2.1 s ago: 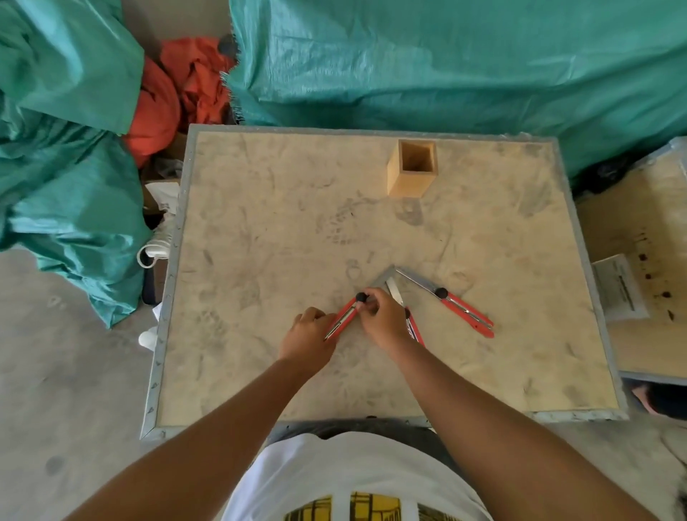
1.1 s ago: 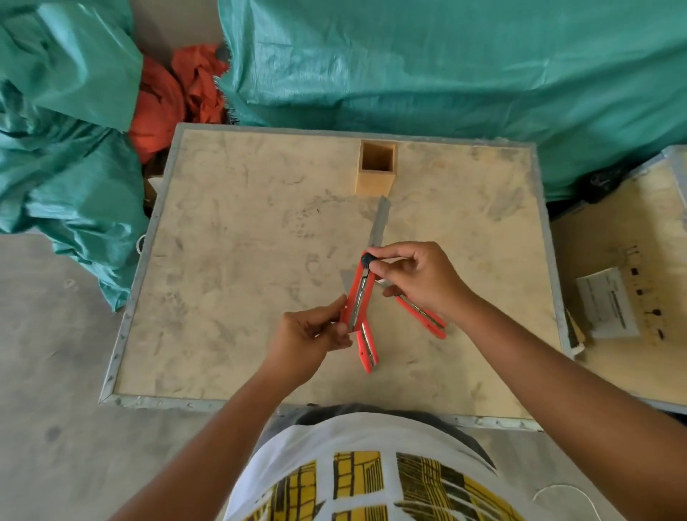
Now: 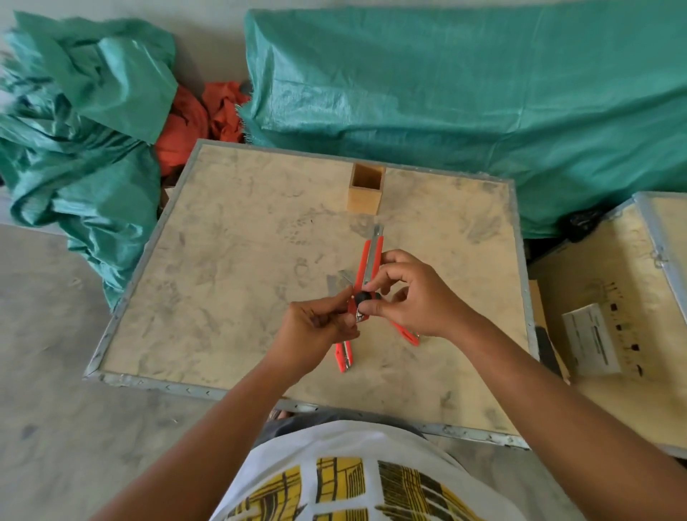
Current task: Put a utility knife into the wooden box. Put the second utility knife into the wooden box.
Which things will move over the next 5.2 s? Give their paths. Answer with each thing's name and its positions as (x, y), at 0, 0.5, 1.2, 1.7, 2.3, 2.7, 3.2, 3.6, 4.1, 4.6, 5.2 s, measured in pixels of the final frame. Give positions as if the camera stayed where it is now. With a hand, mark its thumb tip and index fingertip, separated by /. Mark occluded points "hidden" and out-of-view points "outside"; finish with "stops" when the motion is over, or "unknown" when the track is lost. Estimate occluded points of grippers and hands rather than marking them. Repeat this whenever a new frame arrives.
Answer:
red utility knife: (368, 271) (350, 247) (382, 170) (382, 162) (378, 170) stops
red utility knife: (343, 350) (343, 350) (343, 350) (343, 350) (343, 350) (343, 350) (341, 337) (346, 339) (347, 318) (330, 259) (336, 237)
left hand: (350, 320)/(353, 291) (322, 295)/(327, 267) (360, 200)/(367, 175) (363, 186)/(358, 164) (361, 184)/(348, 165) (344, 220)/(336, 207) (336, 342)/(319, 320) (342, 358)/(343, 341) (340, 344)/(342, 317) (325, 287)/(326, 261) (324, 269)/(329, 239)
right hand: (360, 307)/(361, 292) (333, 279)/(335, 262) (385, 173)/(382, 160) (384, 162)/(382, 155) (388, 179)/(384, 168) (368, 228)/(363, 221) (344, 317)/(335, 306) (340, 319)/(336, 312) (350, 295)/(349, 285) (335, 281)/(329, 269) (332, 265)/(330, 248)

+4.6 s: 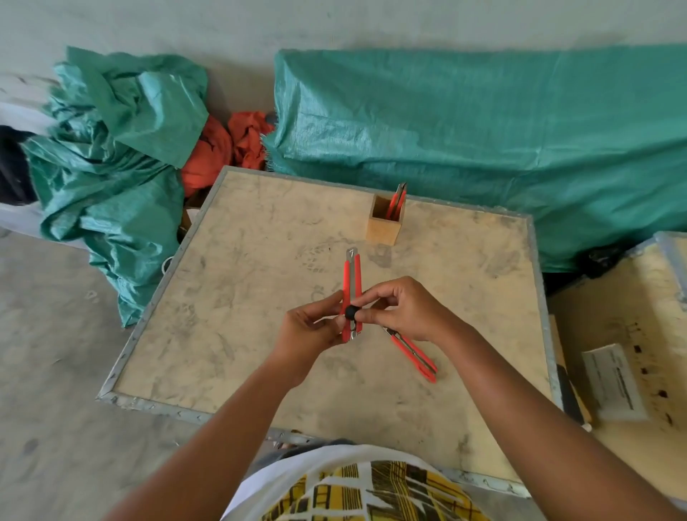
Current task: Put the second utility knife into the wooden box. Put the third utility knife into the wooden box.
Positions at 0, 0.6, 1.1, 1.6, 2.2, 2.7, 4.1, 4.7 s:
red utility knife: (352, 293) (360, 272) (372, 269) (392, 256) (399, 192) (383, 203) stops
red utility knife: (412, 353) (412, 353) (412, 353) (412, 353) (412, 353) (412, 353) (392, 362) (391, 294)
left hand: (347, 322)/(349, 296) (347, 304)/(353, 274) (357, 300)/(365, 274) (374, 285)/(384, 260) (379, 208)/(384, 191) (379, 218)/(374, 199) (383, 338)/(387, 316) (372, 328)/(374, 308)
right hand: (357, 316)/(351, 303) (356, 301)/(354, 284) (369, 297)/(364, 281) (396, 258)/(393, 247) (403, 197)/(402, 187) (399, 203)/(393, 191) (401, 339)/(394, 330) (406, 276)/(407, 266)

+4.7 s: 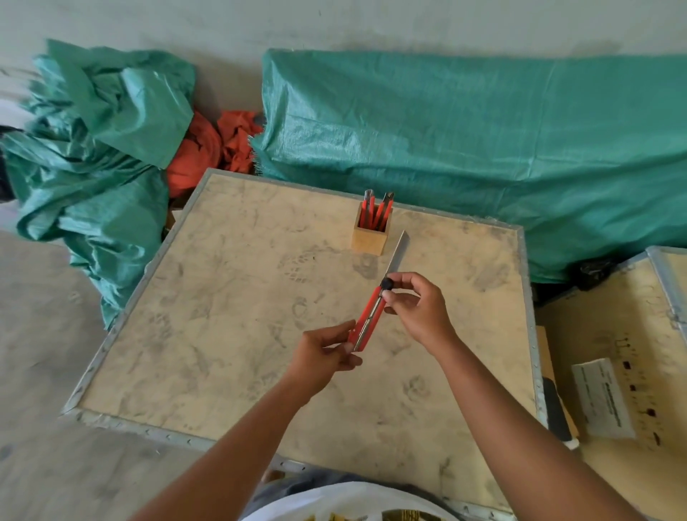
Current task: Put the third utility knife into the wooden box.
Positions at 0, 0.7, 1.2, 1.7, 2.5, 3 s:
red utility knife: (371, 312) (350, 262) (351, 251) (371, 254) (399, 193) (384, 207)
left hand: (350, 348)/(353, 325) (323, 304)/(332, 284) (323, 296)/(331, 275) (344, 301)/(351, 280) (370, 229)/(369, 212) (372, 225)/(368, 205)
right hand: (387, 292)/(389, 281) (344, 291)/(336, 276) (338, 282)/(337, 269) (355, 285)/(362, 277) (401, 204)/(398, 189) (388, 214)/(385, 202)

